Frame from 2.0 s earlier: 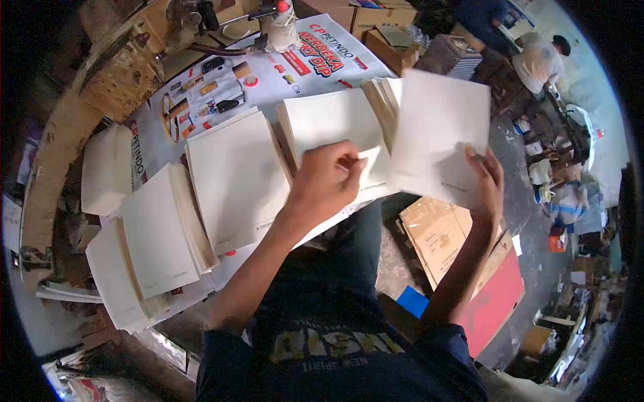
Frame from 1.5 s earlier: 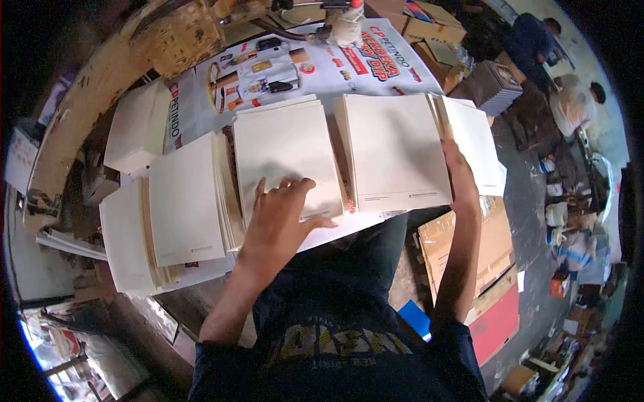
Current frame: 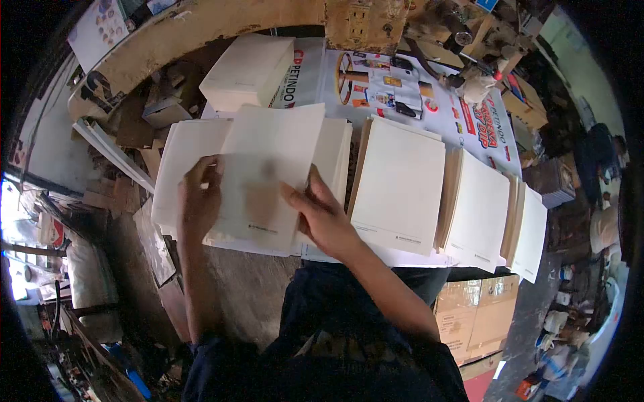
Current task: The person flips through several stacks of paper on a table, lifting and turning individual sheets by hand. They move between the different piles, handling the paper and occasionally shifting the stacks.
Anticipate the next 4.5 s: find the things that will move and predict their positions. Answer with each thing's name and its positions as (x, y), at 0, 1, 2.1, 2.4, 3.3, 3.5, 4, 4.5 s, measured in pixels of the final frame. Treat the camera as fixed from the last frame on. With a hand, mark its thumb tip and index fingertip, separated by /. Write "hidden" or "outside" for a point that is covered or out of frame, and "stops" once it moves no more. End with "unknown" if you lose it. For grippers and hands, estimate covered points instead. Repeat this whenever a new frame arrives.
bunch of cream paper sheets: (270, 173) (213, 165) (191, 168) stops
bunch of cream paper sheets: hidden (543, 235) (490, 215) (478, 213) (403, 185) (383, 177) (348, 172) (507, 214)
left hand: (224, 165)/(218, 158) (184, 156)/(174, 136) (432, 250)/(427, 231) (417, 230)/(401, 224) (250, 201)/(252, 190) (174, 176)/(196, 169) (246, 169)/(234, 143) (488, 203)/(482, 184)
right hand: (284, 186)/(295, 161) (527, 234)/(532, 226) (519, 243)/(522, 230) (509, 232)/(512, 225) (428, 207)/(434, 185) (412, 200)/(424, 177) (329, 204)/(334, 165) (525, 270)/(532, 251)

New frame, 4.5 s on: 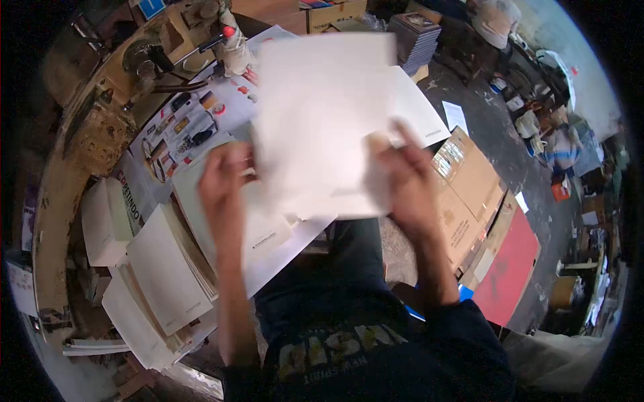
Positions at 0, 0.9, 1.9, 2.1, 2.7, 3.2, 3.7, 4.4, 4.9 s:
bunch of cream paper sheets: (324, 127) (328, 141) (232, 210) (227, 207) (133, 297) (131, 321) stops
bunch of cream paper sheets: hidden hidden hidden hidden hidden (407, 93) (416, 107) (346, 124) (290, 148)
left hand: (254, 164)/(244, 150) (280, 243)/(252, 209) (176, 313)/(165, 298) (138, 330)/(131, 320) (123, 328)/(115, 322) (122, 326)/(112, 322) (307, 187)/(298, 170) (268, 249)/(246, 227) (184, 278)/(178, 273)
right hand: (382, 157)/(382, 127) (362, 133)/(362, 118) (248, 196)/(257, 177) (243, 217)/(240, 191) (177, 311)/(151, 281) (383, 112)/(383, 98) (444, 107)/(446, 105) (394, 129)/(391, 113) (330, 146)/(334, 126)

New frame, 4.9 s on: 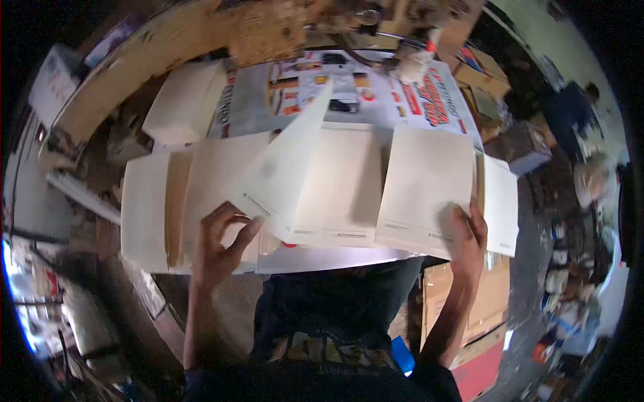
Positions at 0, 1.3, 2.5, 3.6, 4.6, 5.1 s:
bunch of cream paper sheets: (427, 187) (211, 200) (512, 234) (443, 195) (345, 182) (300, 179)
left hand: (260, 222)/(254, 212) (172, 211)/(172, 209) (380, 277)/(384, 258) (372, 246)/(367, 227) (233, 262)/(223, 239) (133, 239)/(151, 226)
right hand: (453, 210)/(461, 194) (236, 216)/(240, 180) (515, 272)/(517, 260) (476, 212)/(480, 198) (397, 182)/(388, 173) (323, 188)/(326, 173)

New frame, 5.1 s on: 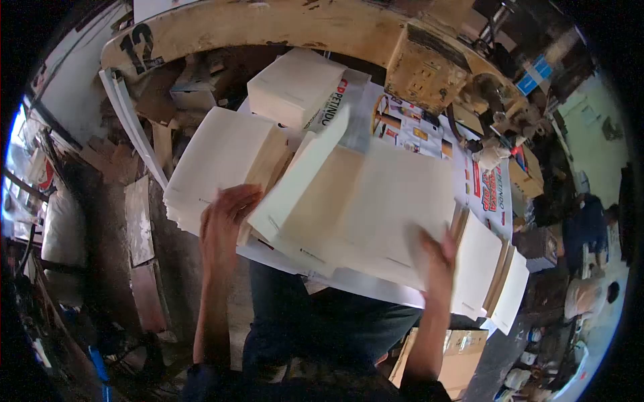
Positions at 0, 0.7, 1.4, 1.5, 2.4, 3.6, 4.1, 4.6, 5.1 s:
bunch of cream paper sheets: (392, 213) (219, 160) (220, 166) stops
bunch of cream paper sheets: hidden (529, 300) (514, 300) (517, 301) (478, 268) (440, 250) (439, 251) (443, 239) (414, 226)
left hand: (214, 190)/(242, 188) (203, 154)/(191, 132) (474, 317)/(478, 299) (474, 308)/(475, 293) (410, 260)/(408, 256) (360, 267)/(385, 245) (335, 273)/(337, 248) (294, 231)/(283, 234) (219, 211)/(219, 199)
right hand: (428, 232)/(424, 220) (500, 290)/(508, 286) (525, 316)/(528, 316) (530, 318)/(532, 319) (487, 292)/(492, 282) (477, 257)/(455, 245) (445, 265)/(451, 251) (454, 259)/(455, 244) (421, 252)/(427, 236)

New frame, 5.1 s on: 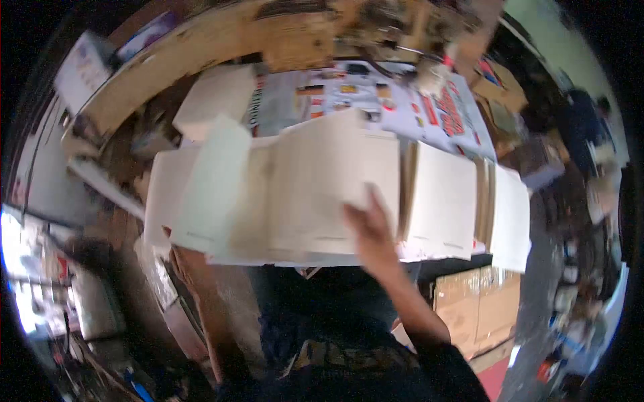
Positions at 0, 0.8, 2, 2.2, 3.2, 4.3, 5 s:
bunch of cream paper sheets: (320, 185) (375, 207) (444, 202) (449, 201) (389, 166) (183, 195) (170, 199)
left hand: (171, 236)/(174, 226) (377, 235)/(347, 187) (369, 223)/(360, 221) (283, 218)/(278, 205) (199, 220)/(205, 224) (157, 182)/(141, 173) (460, 228)/(455, 223)
right hand: (347, 208)/(360, 188) (433, 253)/(432, 227) (484, 213)/(479, 206) (467, 218)/(480, 207) (407, 184)/(419, 170) (532, 243)/(538, 246) (527, 270)/(524, 261)

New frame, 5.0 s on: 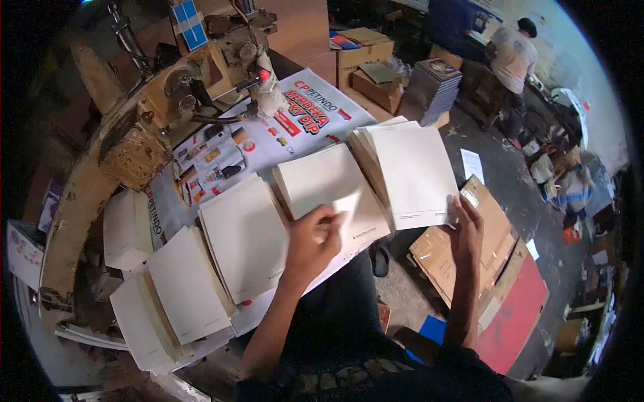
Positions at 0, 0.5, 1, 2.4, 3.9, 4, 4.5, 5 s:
bunch of cream paper sheets: (417, 175) (332, 196) (327, 201) (188, 283) (358, 187) (345, 192) (336, 192) (254, 239)
left hand: (344, 220)/(340, 217) (277, 279)/(262, 269) (215, 290)/(209, 284) (171, 329)/(159, 322) (305, 263)/(282, 248) (296, 277)/(271, 257) (261, 275)/(252, 270) (216, 328)/(191, 302)
right hand: (459, 198)/(453, 190) (374, 205)/(373, 196) (364, 211)/(374, 187) (196, 298)/(204, 271) (380, 182)/(377, 166) (376, 181)/(374, 166) (356, 192)/(355, 175) (278, 227)/(277, 214)

